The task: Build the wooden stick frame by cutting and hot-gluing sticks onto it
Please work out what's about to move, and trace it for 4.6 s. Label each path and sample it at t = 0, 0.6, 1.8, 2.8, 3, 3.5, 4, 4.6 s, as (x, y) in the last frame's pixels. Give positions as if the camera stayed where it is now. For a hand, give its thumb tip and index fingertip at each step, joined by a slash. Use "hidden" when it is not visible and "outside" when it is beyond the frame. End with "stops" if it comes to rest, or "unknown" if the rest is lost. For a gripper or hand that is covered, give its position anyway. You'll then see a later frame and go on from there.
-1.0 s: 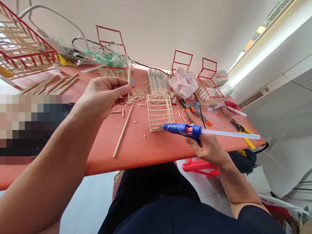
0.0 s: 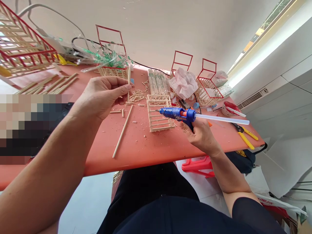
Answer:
blue hot glue gun: (180, 115) (179, 116) (186, 132) (194, 125) (214, 107) (207, 113) (202, 120) (203, 121)
short wooden stick: (129, 83) (128, 83) (128, 83) (129, 85) (129, 86) (131, 87) (141, 95) (156, 108)
left hand: (132, 86)/(132, 88) (131, 87)/(131, 87) (133, 87)/(131, 88) (131, 89)/(131, 87) (132, 89)/(132, 87) (134, 91)/(133, 89) (147, 99)/(142, 96) (165, 115)/(154, 117)
right hand: (177, 122)/(175, 120) (176, 123)/(176, 123) (183, 138)/(185, 139) (190, 132)/(190, 132) (210, 116)/(211, 106) (214, 117)/(209, 109) (212, 127)/(207, 116) (171, 103)/(168, 102)

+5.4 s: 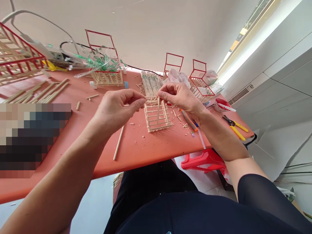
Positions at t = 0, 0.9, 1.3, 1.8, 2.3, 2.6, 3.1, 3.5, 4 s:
short wooden stick: (158, 110) (154, 113) stops
left hand: (147, 101)/(146, 104) (134, 100)/(133, 104) (134, 100)/(133, 106) (136, 101)/(136, 100) (142, 104)/(142, 95) (142, 106)/(143, 96) (144, 107)/(145, 95) stops
right hand: (150, 92)/(158, 96) (144, 98)/(151, 100) (150, 97)/(149, 99) (158, 123)/(155, 107) (154, 130)/(150, 109) (153, 128)/(149, 109) (154, 128)/(148, 108) (155, 124)/(147, 111) (155, 124)/(147, 111)

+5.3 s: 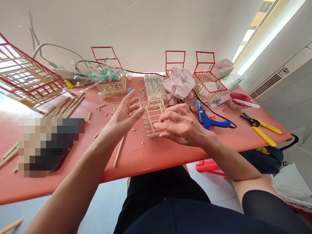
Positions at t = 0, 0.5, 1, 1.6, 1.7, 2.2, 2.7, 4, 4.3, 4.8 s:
left hand: (145, 109)/(135, 90) (150, 111)/(138, 90) (151, 112)/(141, 91) (151, 112)/(146, 94) (152, 112)/(146, 94) (154, 113)/(142, 91) (145, 105)/(139, 90) (150, 106)/(144, 93) stops
right hand: (159, 134)/(156, 127) (158, 139)/(159, 132) (156, 141)/(158, 134) (156, 140)/(156, 134) (157, 140)/(155, 133) (156, 139)/(153, 132) (157, 136)/(149, 129) (157, 137)/(154, 132) (158, 139)/(154, 133) (167, 119)/(158, 111)

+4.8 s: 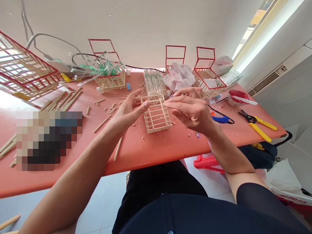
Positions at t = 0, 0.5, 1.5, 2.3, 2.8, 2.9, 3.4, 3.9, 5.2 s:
left hand: (151, 102)/(143, 89) (155, 111)/(143, 88) (157, 112)/(145, 87) (158, 116)/(150, 89) (159, 115)/(149, 88) (158, 115)/(148, 88) (157, 115)/(146, 89) (158, 115)/(147, 88) (131, 92)/(128, 92)
right hand: (168, 113)/(158, 106) (166, 120)/(156, 103) (154, 127)/(145, 107) (150, 127)/(144, 107) (157, 131)/(159, 126) (156, 131)/(159, 127) (158, 125)/(156, 127) (156, 127)/(153, 123) (164, 112)/(164, 112)

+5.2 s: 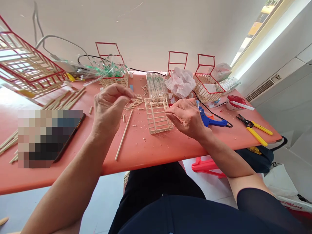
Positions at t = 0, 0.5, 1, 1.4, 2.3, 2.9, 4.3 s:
long wooden stick: (124, 135) (124, 135) (124, 135) (124, 135) (124, 135) (123, 133) (113, 108)
left hand: (136, 94)/(133, 94) (134, 93)/(129, 96) (161, 113)/(156, 117) (162, 117)/(157, 122) (121, 97)/(127, 95) (123, 131)/(118, 135) (114, 118)/(114, 109)
right hand: (166, 114)/(166, 114) (168, 111)/(167, 111) (161, 120)/(161, 116) (163, 117)/(164, 121) (182, 102)/(184, 111) (173, 104)/(172, 109) (156, 142)/(144, 123)

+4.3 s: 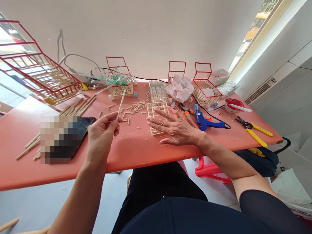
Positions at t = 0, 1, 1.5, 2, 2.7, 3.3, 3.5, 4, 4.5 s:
long wooden stick: (119, 112) (120, 111) (122, 111) (165, 126) (177, 116) (157, 92) (155, 91) (154, 97) (154, 104)
left hand: (120, 121)/(120, 113) (121, 121)/(121, 115) (125, 122)/(123, 117) (164, 135)/(164, 133) (175, 117)/(175, 108) (159, 95)/(155, 96) (157, 94)/(154, 96) (156, 96)/(153, 99) (157, 100)/(153, 102)
right hand: (157, 142)/(146, 125) (157, 140)/(148, 119) (159, 132)/(152, 111) (168, 120)/(165, 123) (179, 100)/(176, 109) (174, 104)/(170, 107) (173, 105)/(169, 109) (171, 107)/(168, 111) (169, 108)/(168, 113)

